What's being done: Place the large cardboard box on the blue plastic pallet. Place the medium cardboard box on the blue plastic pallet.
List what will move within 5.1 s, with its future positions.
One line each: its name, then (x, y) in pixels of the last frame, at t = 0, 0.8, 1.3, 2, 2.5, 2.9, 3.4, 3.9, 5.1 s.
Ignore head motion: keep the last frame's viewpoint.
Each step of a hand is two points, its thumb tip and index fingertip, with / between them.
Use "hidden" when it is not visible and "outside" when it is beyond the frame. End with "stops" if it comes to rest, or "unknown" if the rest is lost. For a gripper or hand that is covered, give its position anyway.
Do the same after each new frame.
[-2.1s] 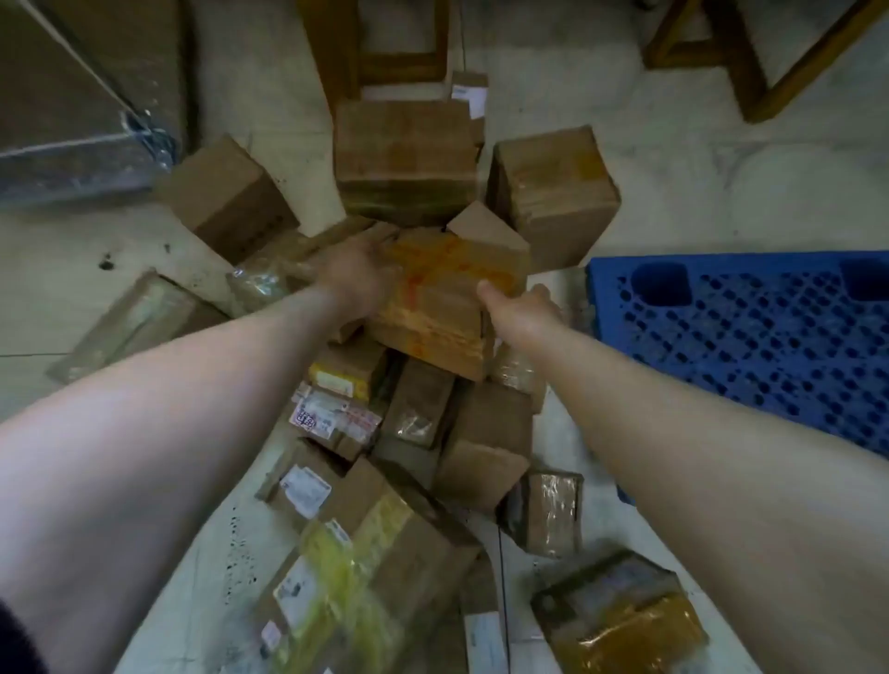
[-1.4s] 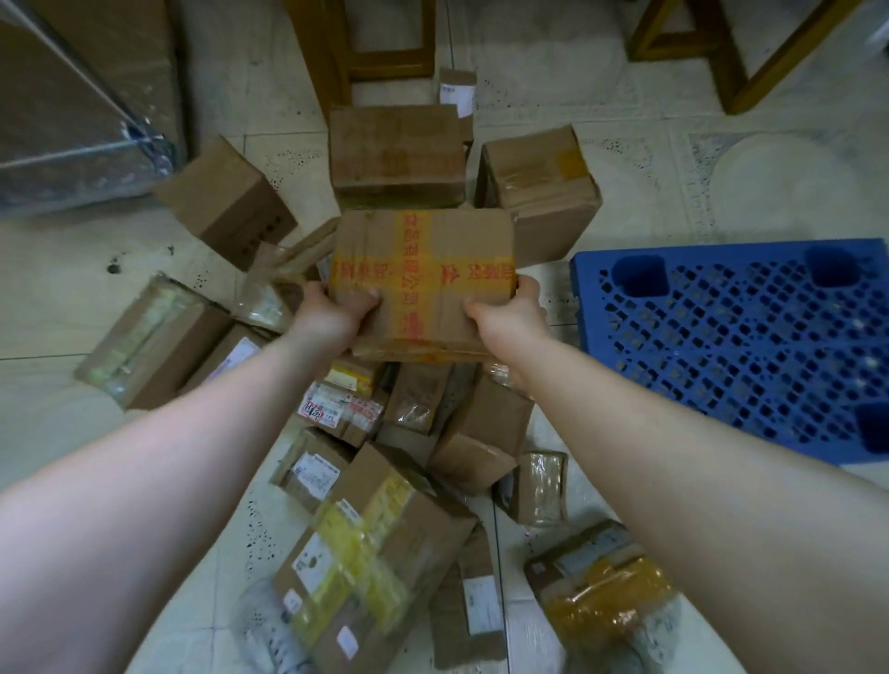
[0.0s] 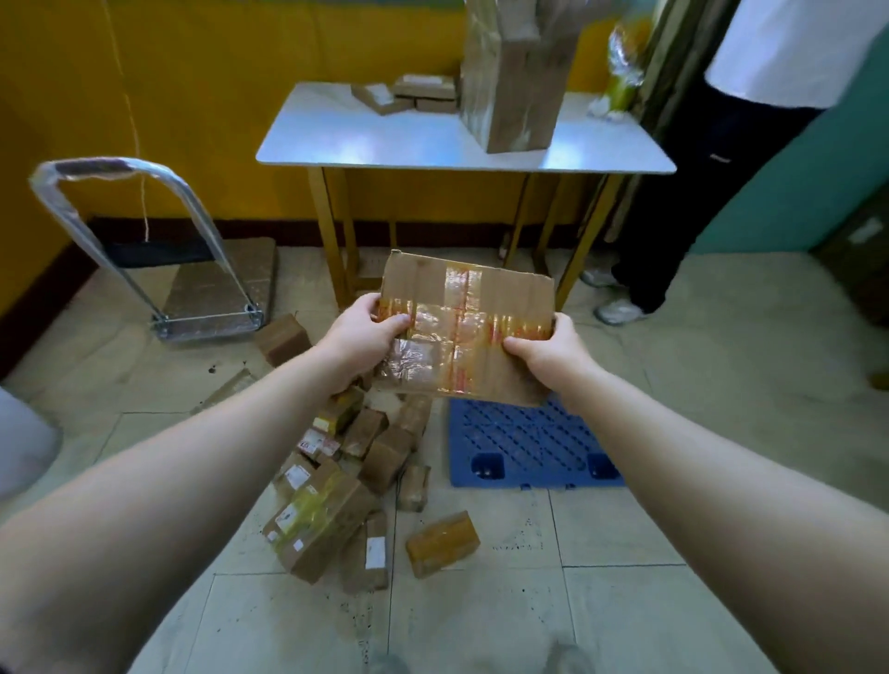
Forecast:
cardboard box with red-lettered orange tape: (464, 329) (769, 312) (679, 300) (606, 378) (597, 378) (602, 371) (601, 379) stops
left hand: (407, 311)/(389, 292) (735, 303)/(697, 279) (652, 298)/(633, 288) (590, 392)/(577, 378) (586, 396)/(567, 379) (588, 385)/(571, 371) (555, 370)/(530, 360) (547, 351)/(508, 337) (283, 466)/(256, 465)
right hand: (504, 333)/(544, 312) (814, 326)/(838, 300) (710, 310)/(725, 289) (624, 388)/(626, 372) (614, 390)/(618, 373) (617, 381)/(620, 369) (606, 360)/(608, 353) (607, 327)/(596, 315) (348, 412)/(349, 400)

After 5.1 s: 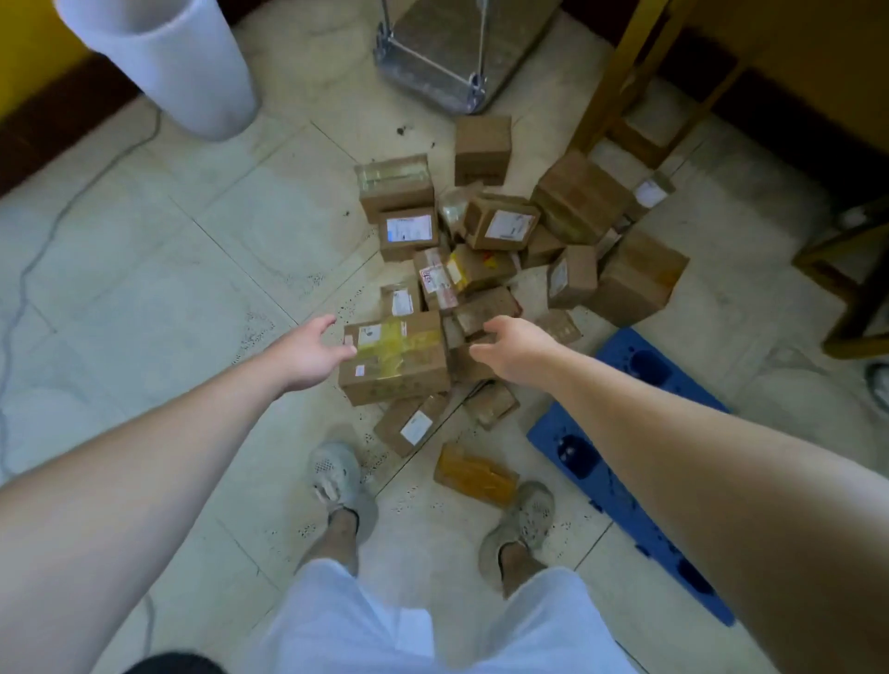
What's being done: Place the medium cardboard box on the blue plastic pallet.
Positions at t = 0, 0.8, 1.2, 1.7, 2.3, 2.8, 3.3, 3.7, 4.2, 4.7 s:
cardboard box with yellow-green tape cross: (394, 356) (391, 352) (384, 347) (463, 331) outside outside outside (781, 611) (725, 553) (721, 551)
left hand: (355, 344)/(334, 312) (362, 366)/(359, 369) (346, 355)/(334, 351) (399, 338)/(367, 309) (871, 594)/(819, 475) outside outside (743, 622)/(731, 586) (690, 563)/(678, 527) (738, 574)/(726, 526)
right hand: (471, 341)/(487, 317) (420, 357)/(448, 342) (417, 365)/(451, 349) (519, 382)/(566, 358) outside outside outside outside (753, 623)/(786, 610) (812, 633)/(830, 621)

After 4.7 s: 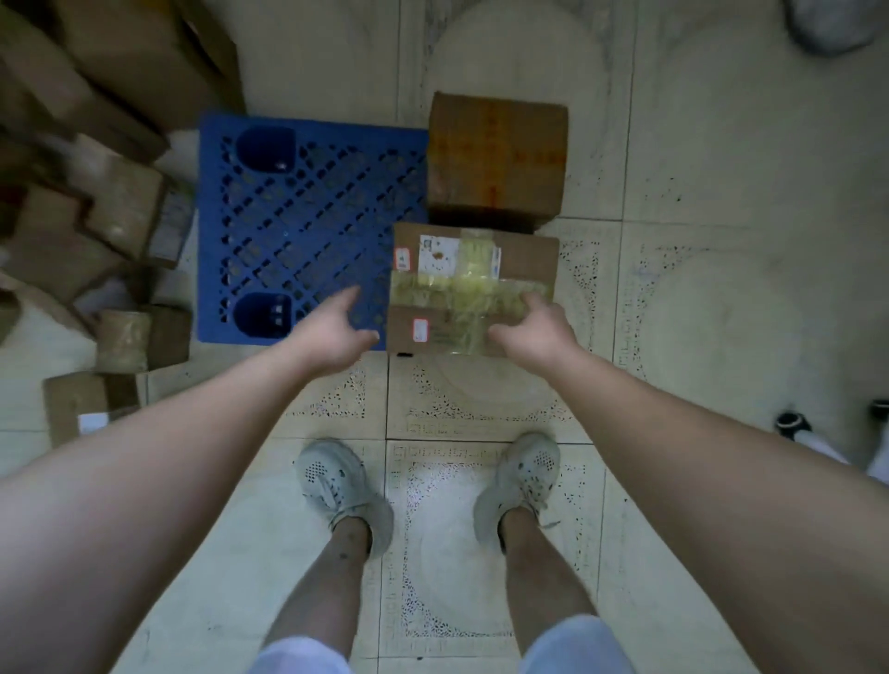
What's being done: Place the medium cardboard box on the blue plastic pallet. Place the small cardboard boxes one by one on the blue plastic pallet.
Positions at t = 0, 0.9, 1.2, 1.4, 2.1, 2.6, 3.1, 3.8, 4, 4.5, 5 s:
small plain brown box with barcode label: (58, 257) (58, 257) (58, 257) (58, 257) (58, 257) (58, 257) (18, 303) hidden hidden hidden hidden

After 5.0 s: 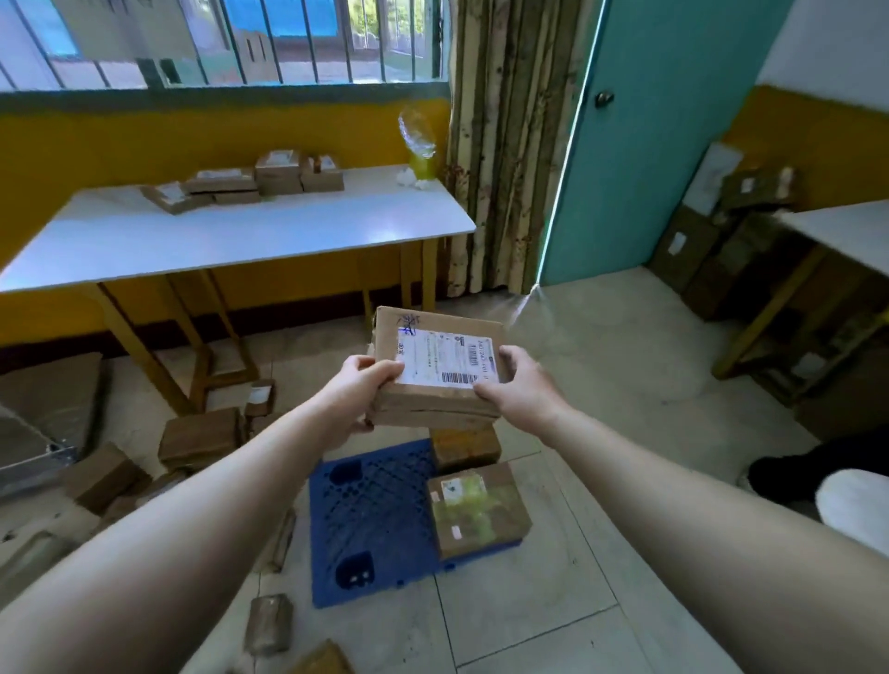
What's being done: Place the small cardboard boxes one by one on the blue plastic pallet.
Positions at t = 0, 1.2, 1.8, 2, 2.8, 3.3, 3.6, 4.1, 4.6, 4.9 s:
small plain brown box with barcode label: (438, 366) (405, 322) (410, 405) (411, 428) (414, 447) (408, 459) stops
left hand: (403, 363)/(381, 362) (389, 322)/(366, 332) (402, 421)/(393, 418) (401, 444)/(394, 442) (402, 461)/(386, 462) (339, 448)/(323, 444) (288, 462)/(263, 455) (88, 581)/(67, 562) (139, 640)/(125, 628) (206, 669)/(193, 666)
right hand: (473, 381)/(498, 345) (436, 311)/(435, 294) (424, 412)/(420, 396) (422, 439)/(419, 423) (427, 455)/(421, 440) (372, 429)/(374, 419) (345, 412)/(347, 397) (210, 482)/(223, 451) (232, 578)/(246, 555) (285, 619)/(301, 604)

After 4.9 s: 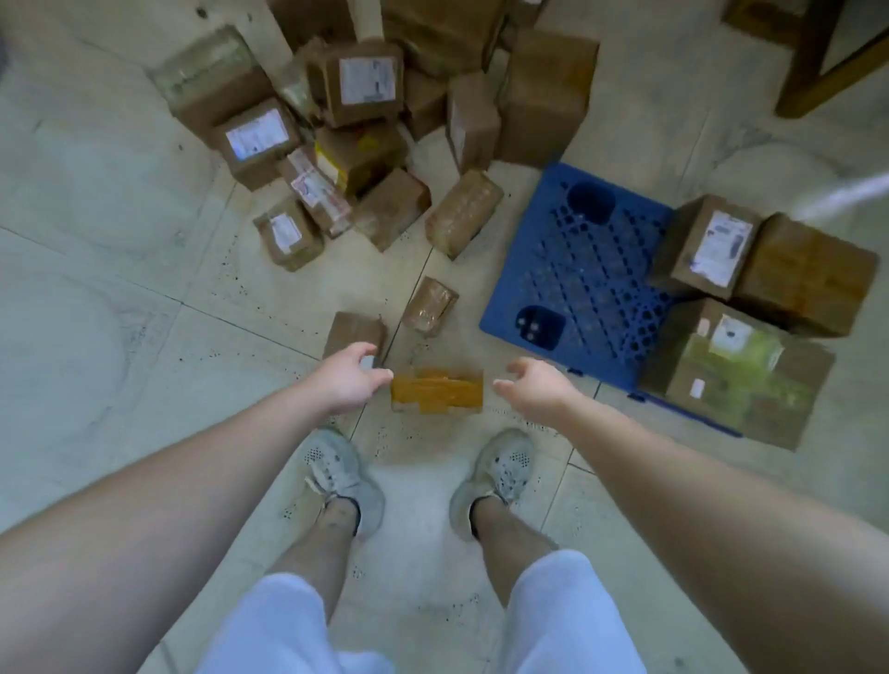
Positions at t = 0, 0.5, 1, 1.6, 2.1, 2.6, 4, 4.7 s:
small box with wide amber tape: (436, 391) (436, 393) (435, 364) (657, 303) outside outside (628, 332) (636, 330)
left hand: (391, 367)/(373, 340) (413, 368)/(396, 373) (385, 319)/(375, 330) (594, 344)/(535, 247) unknown
right hand: (496, 376)/(511, 360) (462, 366)/(478, 370) (499, 334)/(508, 352) outside unknown

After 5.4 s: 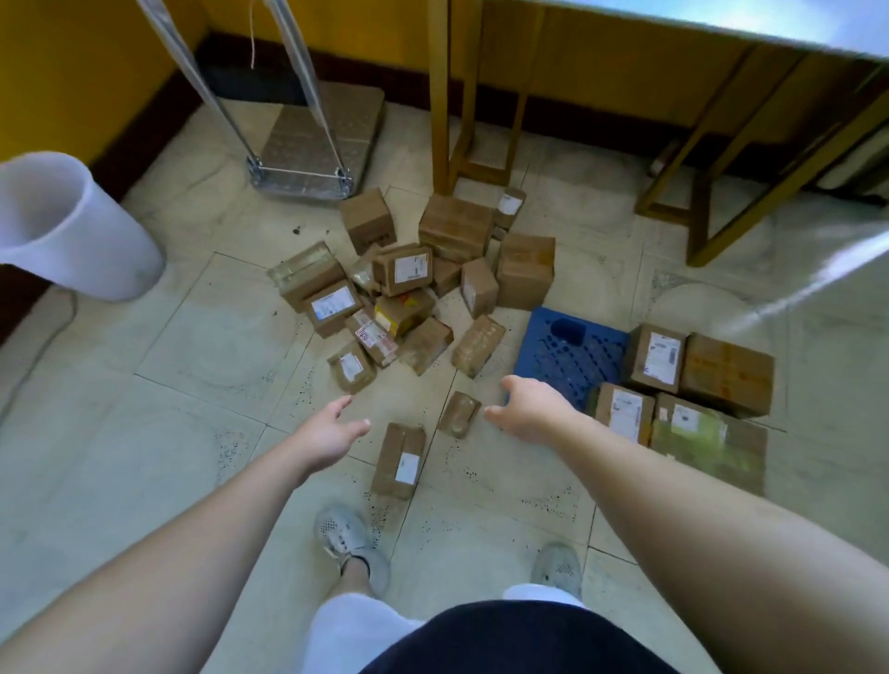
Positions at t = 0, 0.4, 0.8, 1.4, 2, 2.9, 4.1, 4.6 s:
small creased box with white sticker: (399, 461) (399, 461) (399, 461) (405, 435) (449, 291) outside (621, 325) (612, 342)
left hand: (369, 420)/(348, 394) (335, 412)/(329, 393) (382, 445)/(371, 434) (395, 440)/(384, 422) (426, 323)/(415, 271) outside/(874, 235) (619, 334)/(599, 315) (601, 355)/(591, 336)
right hand: (484, 403)/(501, 378) (408, 430)/(429, 415) (415, 452)/(432, 449) (411, 443)/(416, 434) (441, 316)/(481, 273) outside (636, 351)/(639, 326) (619, 367)/(624, 349)

